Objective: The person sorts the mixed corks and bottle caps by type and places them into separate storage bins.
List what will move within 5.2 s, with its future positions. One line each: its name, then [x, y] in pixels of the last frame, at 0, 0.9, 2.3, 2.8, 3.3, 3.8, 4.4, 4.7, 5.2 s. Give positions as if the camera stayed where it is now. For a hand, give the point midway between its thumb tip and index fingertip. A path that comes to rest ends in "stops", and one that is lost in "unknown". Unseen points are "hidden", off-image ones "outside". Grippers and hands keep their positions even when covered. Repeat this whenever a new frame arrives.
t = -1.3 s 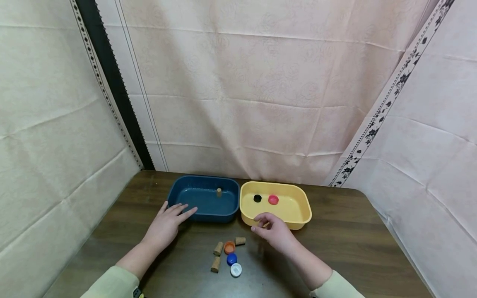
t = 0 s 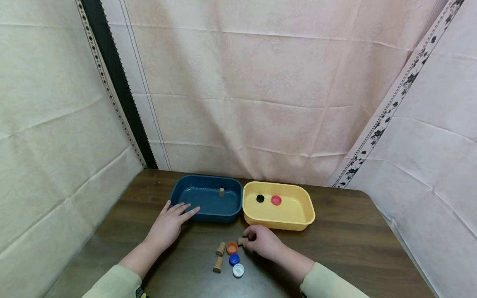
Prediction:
tan cork: [243, 241] [243, 241] [241, 216] [240, 210] [239, 201] [231, 194] [226, 193] stops
right hand: [241, 241] [240, 241] [239, 216] [238, 210] [238, 200] [230, 193] [224, 190] stops

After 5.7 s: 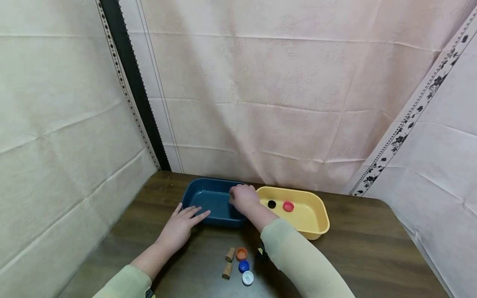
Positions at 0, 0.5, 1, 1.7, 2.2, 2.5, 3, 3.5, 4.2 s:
tan cork: [233, 199] [220, 194] hidden hidden hidden [223, 196] stops
right hand: [228, 196] [218, 192] [220, 194] [220, 192] [219, 191] [222, 195] [222, 212] [238, 236] [246, 263]

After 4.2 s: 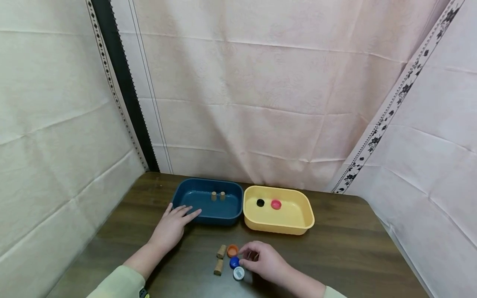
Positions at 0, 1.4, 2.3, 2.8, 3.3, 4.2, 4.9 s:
white bottle cap: [238, 273] [239, 274] [244, 257] [261, 228] [276, 211] [283, 200] [285, 203]
right hand: [237, 258] [231, 278] [238, 258] [254, 230] [271, 213] [279, 201] [284, 203]

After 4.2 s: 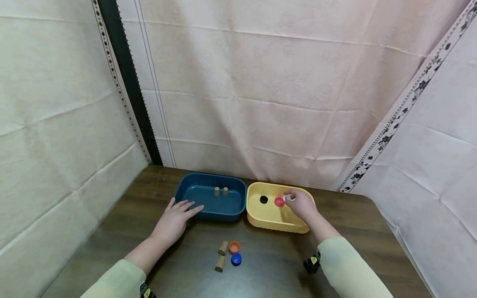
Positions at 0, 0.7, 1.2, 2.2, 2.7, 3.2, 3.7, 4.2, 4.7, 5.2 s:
right hand: [283, 198] [288, 201] [290, 202] [286, 196] [274, 215] [269, 225] [251, 240] [234, 257] [230, 262] [231, 265]

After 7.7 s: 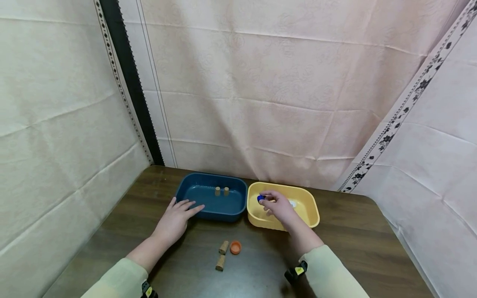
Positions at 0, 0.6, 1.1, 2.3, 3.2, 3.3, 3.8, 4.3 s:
blue bottle cap: [262, 199] [265, 202] [264, 208] stops
right hand: [258, 198] [261, 201] [261, 206] [263, 204] [261, 202] [260, 204] [257, 221] [256, 227]

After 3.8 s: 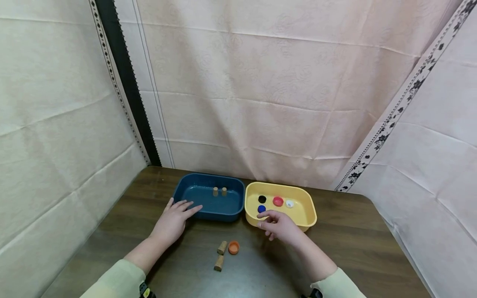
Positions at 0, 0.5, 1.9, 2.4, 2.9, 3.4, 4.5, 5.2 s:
orange bottle cap: [233, 248] [233, 248] [233, 248] [234, 248] [233, 247] [234, 248] [246, 222] [260, 211]
right hand: [255, 221] [254, 226] [235, 244] [229, 246] [228, 247] [229, 248] [242, 221] [256, 211]

